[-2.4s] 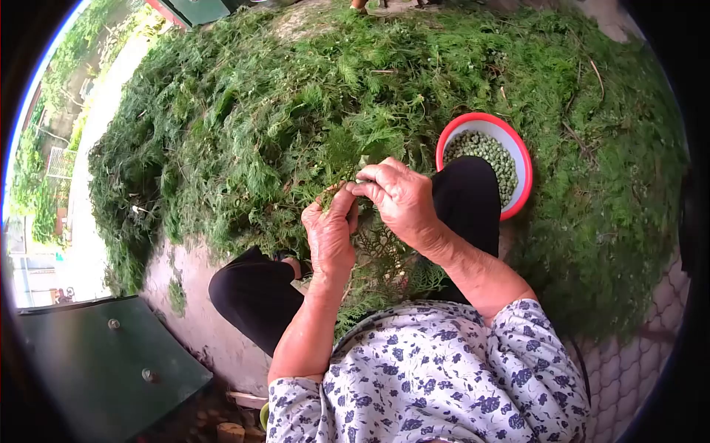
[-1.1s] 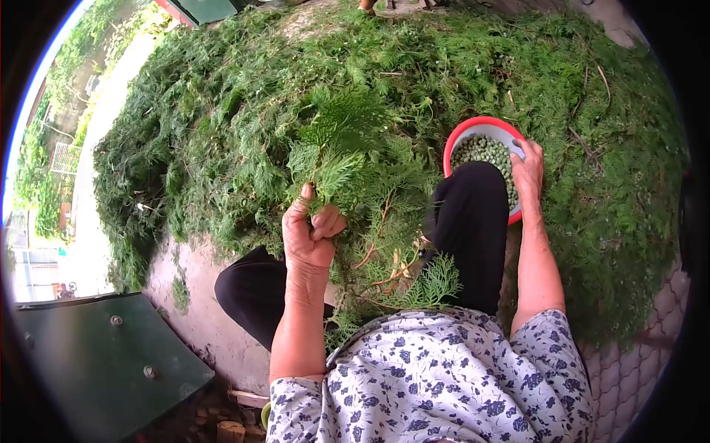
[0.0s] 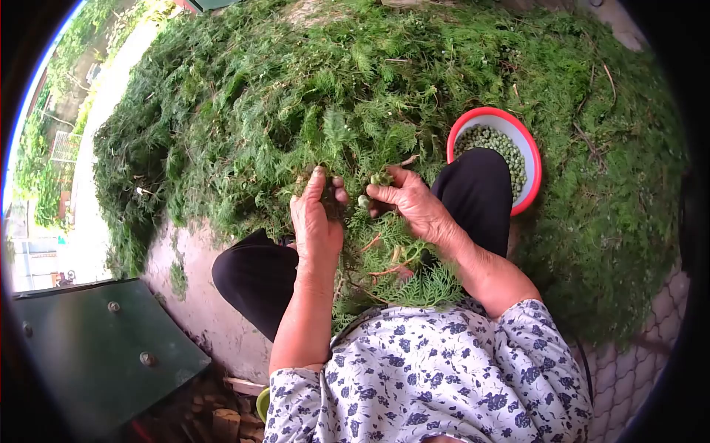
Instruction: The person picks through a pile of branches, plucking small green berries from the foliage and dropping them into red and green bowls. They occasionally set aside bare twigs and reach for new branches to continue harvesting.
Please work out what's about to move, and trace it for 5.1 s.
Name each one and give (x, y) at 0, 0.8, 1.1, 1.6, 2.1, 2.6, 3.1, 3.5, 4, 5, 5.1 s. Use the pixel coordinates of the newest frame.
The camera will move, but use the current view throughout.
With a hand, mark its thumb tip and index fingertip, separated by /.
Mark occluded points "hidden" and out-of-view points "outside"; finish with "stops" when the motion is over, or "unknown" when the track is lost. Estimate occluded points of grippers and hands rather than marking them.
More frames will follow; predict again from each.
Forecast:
leafy cypress branch: (366, 216) (368, 213) (373, 212) (377, 210) (376, 212) (371, 204) (366, 207) (366, 205) (361, 200) (358, 200) (346, 194)
handful of green berries: (373, 186) (374, 172) (366, 174) (369, 177) (372, 180) (397, 161) (376, 175) (374, 164) (499, 131) (497, 136) hidden
left hand: (317, 170)/(323, 173) (356, 193)/(351, 192) (364, 193)/(357, 191) (370, 199)/(360, 197) (370, 195)/(361, 196) (349, 179)/(354, 186) (356, 178)/(353, 182) (352, 179)/(352, 187) (332, 178)/(333, 187) (314, 173)/(325, 179) (300, 167)/(314, 170)
right hand: (371, 186)/(365, 177) (382, 179)/(394, 152) (372, 184)/(370, 162) (403, 137)/(404, 135) (368, 189)/(369, 172) (406, 151)/(392, 152) (379, 178)/(370, 175) (376, 166)/(372, 161) (500, 138)/(501, 115) (499, 137)/(500, 122) (522, 144)/(531, 126)

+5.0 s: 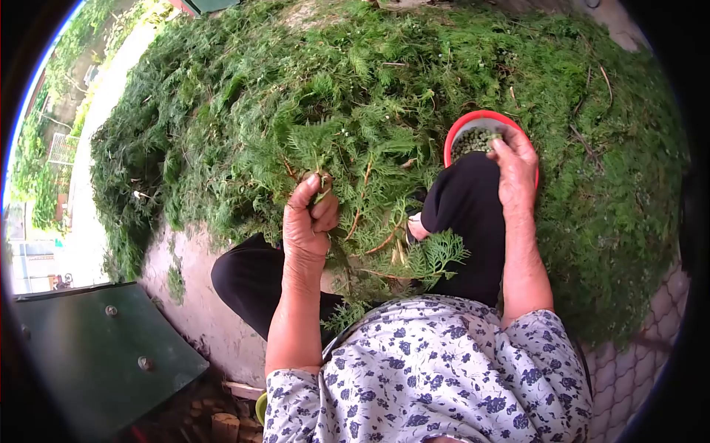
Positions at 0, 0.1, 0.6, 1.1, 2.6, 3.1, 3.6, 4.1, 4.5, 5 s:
leafy cypress branch: (357, 205) (345, 198) (359, 198) (365, 218) (277, 206) (233, 205) (212, 167) (312, 238) hidden hidden
left hand: (313, 178)/(323, 183) (299, 171)/(313, 175) (330, 178)/(335, 183) (327, 180)/(345, 185) (287, 206)/(298, 193) (236, 198)/(250, 188) (169, 195)/(177, 180) (155, 201)/(159, 199) (141, 230)/(143, 229) (148, 209)/(153, 203)
right hand: (497, 140)/(497, 126) (519, 147)/(528, 129) (404, 201)/(374, 150) (395, 216)/(376, 184) (338, 241)/(336, 229) (292, 241)/(294, 229) (284, 185)/(285, 178) (308, 186)/(317, 178) (78, 152)/(79, 139) (318, 159)/(319, 159)

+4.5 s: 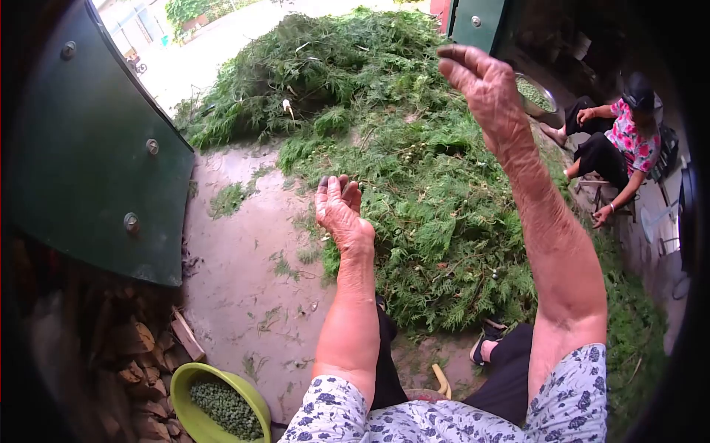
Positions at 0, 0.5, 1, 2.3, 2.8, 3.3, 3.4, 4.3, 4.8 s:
small cypress sprig: hidden (493, 277) (493, 277) (494, 249) (472, 244) (475, 241) (472, 239) (464, 232) (483, 259)
handful of green berries: hidden hidden (497, 272) (504, 248) (506, 250) (501, 257) (500, 258) (515, 249) (501, 242)
left hand: (330, 181)/(327, 179) (356, 172)/(367, 176) (412, 171)/(417, 173) (517, 257)/(516, 247) (518, 240)/(517, 240) (523, 241)/(521, 236) (521, 242)/(519, 235) (521, 241)/(521, 235) (528, 262)/(534, 247)
right hand: (444, 61)/(446, 47) (481, 285)/(479, 284) (502, 282)/(501, 281) (528, 247)/(525, 244) (540, 247)/(537, 238) (522, 251)/(526, 244) (525, 251)/(525, 243) (554, 241)/(544, 237) (548, 241)/(529, 236)

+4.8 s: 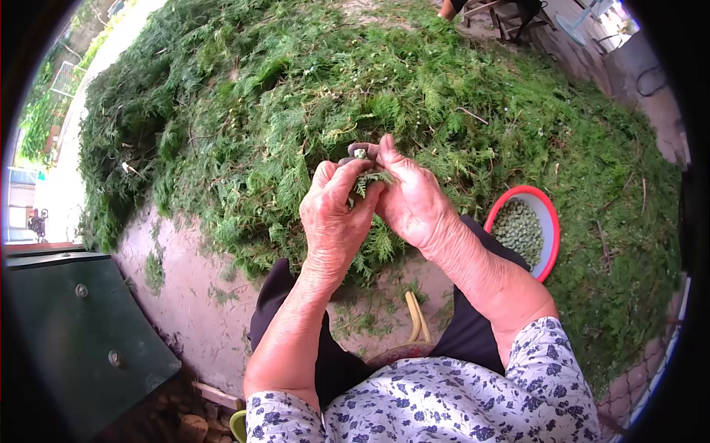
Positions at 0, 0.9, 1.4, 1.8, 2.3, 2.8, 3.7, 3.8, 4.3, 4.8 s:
small cypress sprig: (361, 181) (320, 174) (312, 167) (316, 168) (302, 165) (415, 284) (168, 231) (166, 240) stops
handful of green berries: (362, 154) (368, 177) (368, 176) (357, 182) (401, 172) hidden hidden hidden hidden hidden
left hand: (375, 190)/(368, 166) (332, 163)/(340, 167) (321, 162)/(321, 160) (339, 166)/(341, 165) (324, 166)/(327, 163) (430, 302)/(414, 292) (142, 222)/(153, 221) (139, 229)/(149, 228) (136, 234)/(145, 232) (139, 238)/(146, 236)
right hand: (391, 138)/(355, 150) (374, 155)/(361, 155) (386, 140)/(361, 150) (351, 188)/(340, 179) (395, 174)/(386, 168) (548, 199)/(552, 201) (295, 220)/(292, 218) (282, 212)/(280, 208) (272, 204)/(268, 203) (289, 203)/(280, 197)

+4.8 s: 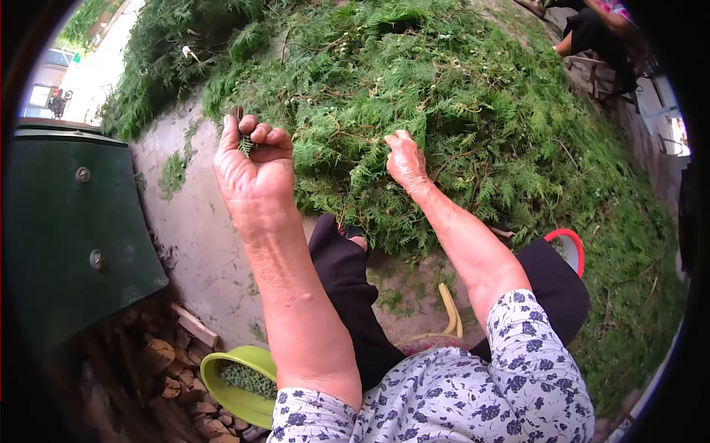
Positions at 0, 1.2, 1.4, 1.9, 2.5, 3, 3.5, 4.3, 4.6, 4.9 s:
small cypress sprig: (245, 142) (202, 162) (196, 170) (187, 189) (176, 203) (173, 204) (239, 151) (476, 130) hidden hidden
cypress branch with long bare stem: (372, 155) (333, 130) (337, 115) (338, 166) (313, 175) (279, 165) (446, 28) (497, 120) (497, 161) (481, 170)
left hand: (223, 113)/(236, 114) (185, 145)/(188, 140) (180, 153)/(180, 149) (166, 176)/(172, 173) (158, 188)/(158, 181) (154, 190)/(154, 185) (212, 127)/(209, 120) (461, 100)/(476, 104) (514, 144)/(516, 147) (466, 106)/(469, 108)
right hand: (394, 153)/(387, 143) (368, 63)/(375, 61) (388, 36)/(395, 35) (382, 138)/(383, 132) (299, 204)/(308, 196) (285, 180)/(292, 180) (530, 115)/(506, 119) (527, 168)/(537, 156) (519, 176)/(529, 155) (489, 278)/(477, 268)

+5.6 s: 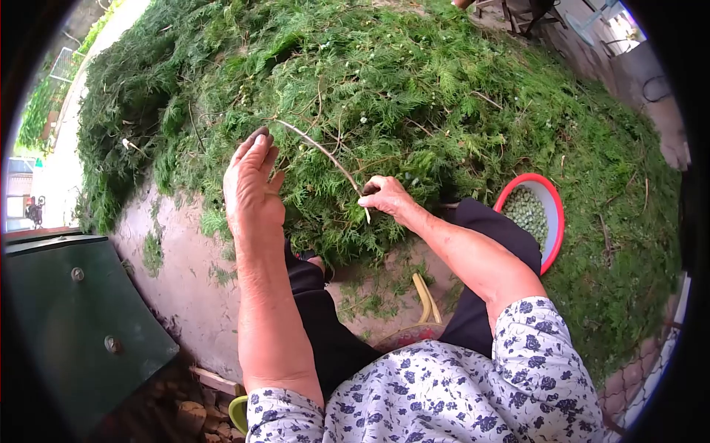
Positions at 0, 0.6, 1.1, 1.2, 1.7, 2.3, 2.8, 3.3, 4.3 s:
cypress branch with long bare stem: (331, 158) (320, 217) (322, 218) (323, 215) (343, 191) (369, 201) (355, 219) (356, 213) (374, 212)
handful of green berries: hidden hidden hidden hidden hidden hidden hidden (335, 139) (422, 99)
left hand: (257, 137)/(259, 129) (293, 144)/(264, 122) (329, 175)/(309, 144) (328, 170)/(318, 149) (331, 160)/(334, 156) (366, 205)/(375, 177) (361, 146)/(361, 148) (360, 152)/(362, 137) (370, 158)/(373, 144)
right hand: (362, 203)/(365, 196) (384, 242)/(381, 229) (391, 234)/(381, 225) (388, 231)/(375, 215) (373, 157)/(369, 159) (405, 115)/(394, 124) (352, 215)/(347, 204) (378, 173)/(390, 174) (428, 101)/(411, 92)

